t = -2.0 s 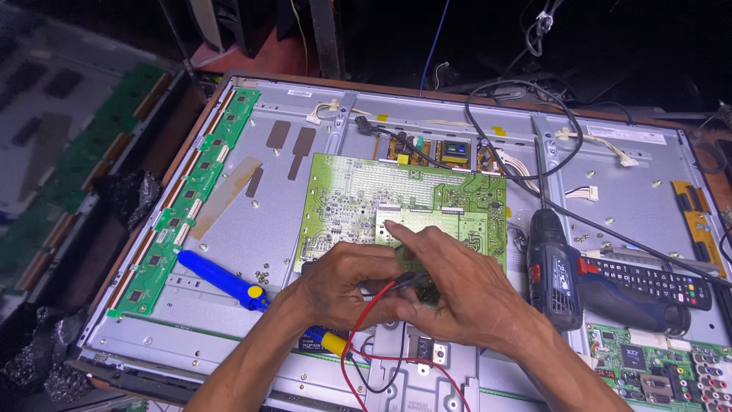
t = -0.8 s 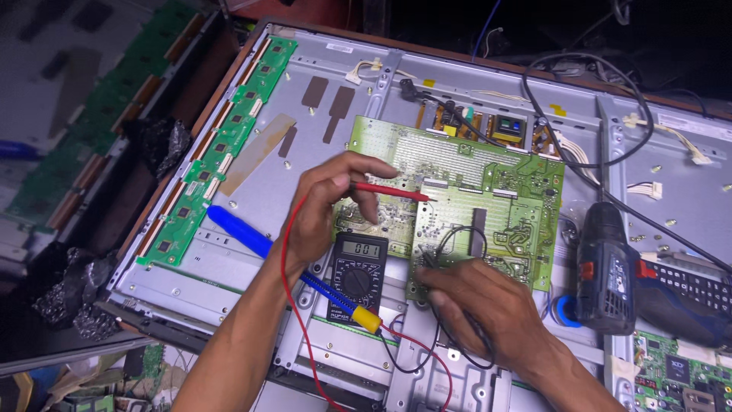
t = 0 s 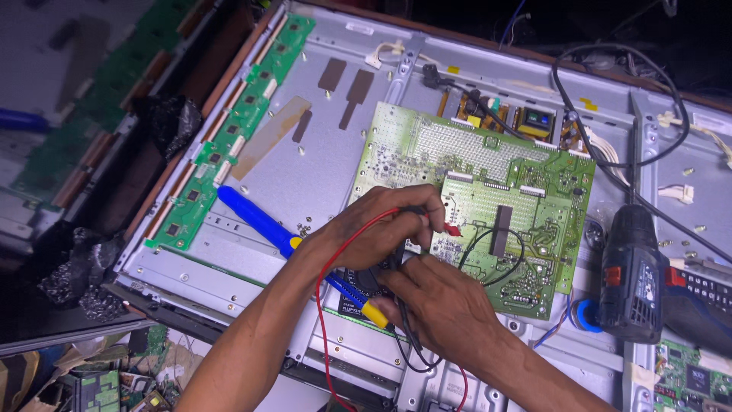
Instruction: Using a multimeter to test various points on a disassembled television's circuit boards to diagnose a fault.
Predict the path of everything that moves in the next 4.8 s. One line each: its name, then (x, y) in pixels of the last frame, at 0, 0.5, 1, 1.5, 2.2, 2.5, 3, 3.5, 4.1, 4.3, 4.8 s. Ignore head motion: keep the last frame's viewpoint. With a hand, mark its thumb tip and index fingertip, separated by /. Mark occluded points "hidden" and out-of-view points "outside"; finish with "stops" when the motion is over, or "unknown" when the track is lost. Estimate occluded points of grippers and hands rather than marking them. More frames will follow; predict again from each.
red multimeter probe: (435, 221) (423, 205) (428, 202) (444, 202) (442, 193) (443, 194) (441, 192) (442, 191) (473, 189) (458, 194) (450, 204)
black multimeter probe: hidden hidden hidden hidden hidden hidden hidden hidden (535, 236) (518, 233) (540, 250)
small green circuit board: (499, 244) (499, 244) (499, 244) (499, 244) (513, 256) (513, 257) (513, 257) (513, 257) (510, 255) (510, 251) (521, 250)
blue and yellow desoldering pump: (300, 251) (275, 269) (281, 266) stops
left hand: (416, 223)/(438, 231) (413, 211)/(430, 215) (411, 209)/(430, 211) (429, 195)/(444, 209) (413, 180)/(433, 188) (413, 182)/(434, 189) (411, 178)/(431, 187) (408, 177)/(426, 187) (450, 187)/(484, 178) (454, 202)/(480, 192) (450, 200)/(468, 201)
right hand: (375, 298)/(384, 284) (370, 286)/(378, 268) (373, 293)/(367, 265) (373, 287)/(365, 268) (396, 285)/(367, 276) (390, 295)/(372, 281) (381, 280)/(361, 281) (382, 280)/(364, 283) (490, 263)/(520, 218) (468, 276)/(500, 216) (583, 274)/(516, 250)

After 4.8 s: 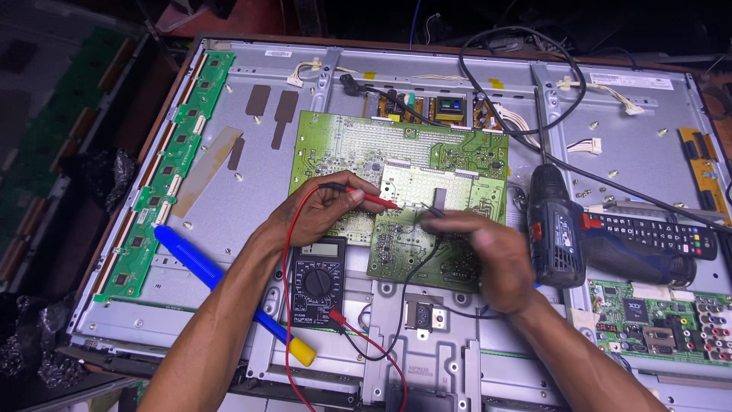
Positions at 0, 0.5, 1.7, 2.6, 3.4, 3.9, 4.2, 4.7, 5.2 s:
black multimeter probe: (451, 221) (500, 233) (425, 241) (472, 223) (441, 241) (423, 272) (424, 263) stops
left hand: (365, 194)/(385, 191) (363, 198)/(380, 197) (352, 186)/(377, 184) (368, 200)/(393, 193) (360, 191)/(389, 188) (355, 192)/(376, 201) stops
right hand: (486, 234)/(433, 227) (489, 226)/(465, 234) (408, 288)/(397, 237) (454, 237)/(441, 202) (432, 257)/(415, 235) (399, 260)/(393, 244) (407, 258)/(399, 244) (407, 256)/(399, 239) (405, 256)/(396, 236)

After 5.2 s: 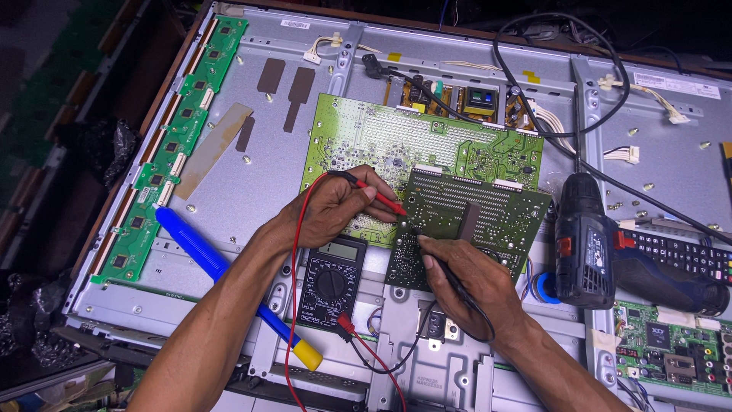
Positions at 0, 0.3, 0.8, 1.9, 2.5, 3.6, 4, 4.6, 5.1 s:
left hand: (377, 191)/(394, 205) (378, 193)/(395, 204) (376, 193)/(394, 205) (377, 193)/(395, 208) (381, 193)/(398, 210) (381, 194)/(396, 211) (382, 199)/(397, 205) (382, 208)/(391, 208) (384, 208)/(392, 210)

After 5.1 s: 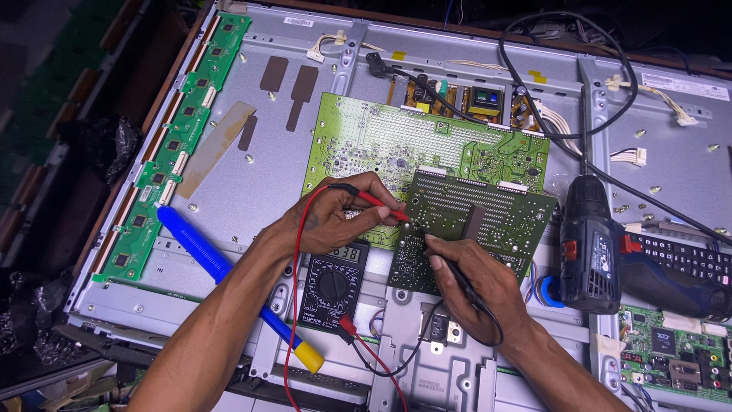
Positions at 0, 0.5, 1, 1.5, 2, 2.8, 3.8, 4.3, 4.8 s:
left hand: (387, 210)/(395, 212) (387, 211)/(392, 212) (386, 210)/(393, 211) (386, 210)/(396, 212) (385, 211)/(396, 213) (402, 213)/(412, 209) (400, 209)/(410, 207) stops
right hand: (436, 264)/(428, 241) (435, 266)/(427, 241) (435, 266)/(426, 243) (435, 262)/(426, 238) (438, 257)/(428, 234) (449, 267)/(445, 259) (446, 267)/(439, 261) (448, 266)/(442, 257) (450, 265)/(444, 255)

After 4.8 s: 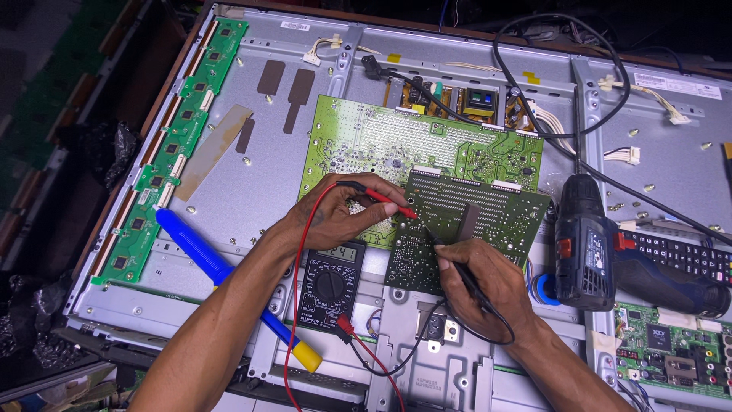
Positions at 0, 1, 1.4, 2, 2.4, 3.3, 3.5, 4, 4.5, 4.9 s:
black multimeter probe: (460, 268) (459, 267) (457, 268) (458, 271) (458, 272) (463, 269) (462, 269) (465, 258) (466, 257) (472, 252)
right hand: (445, 263)/(439, 254) (446, 263)/(439, 253) (442, 265)/(437, 255) (446, 265)/(437, 258) (443, 265)/(437, 257) (447, 262)/(442, 252) (445, 262)/(441, 256) (449, 256)/(444, 242) (448, 254)/(443, 241) (454, 245)/(445, 237)

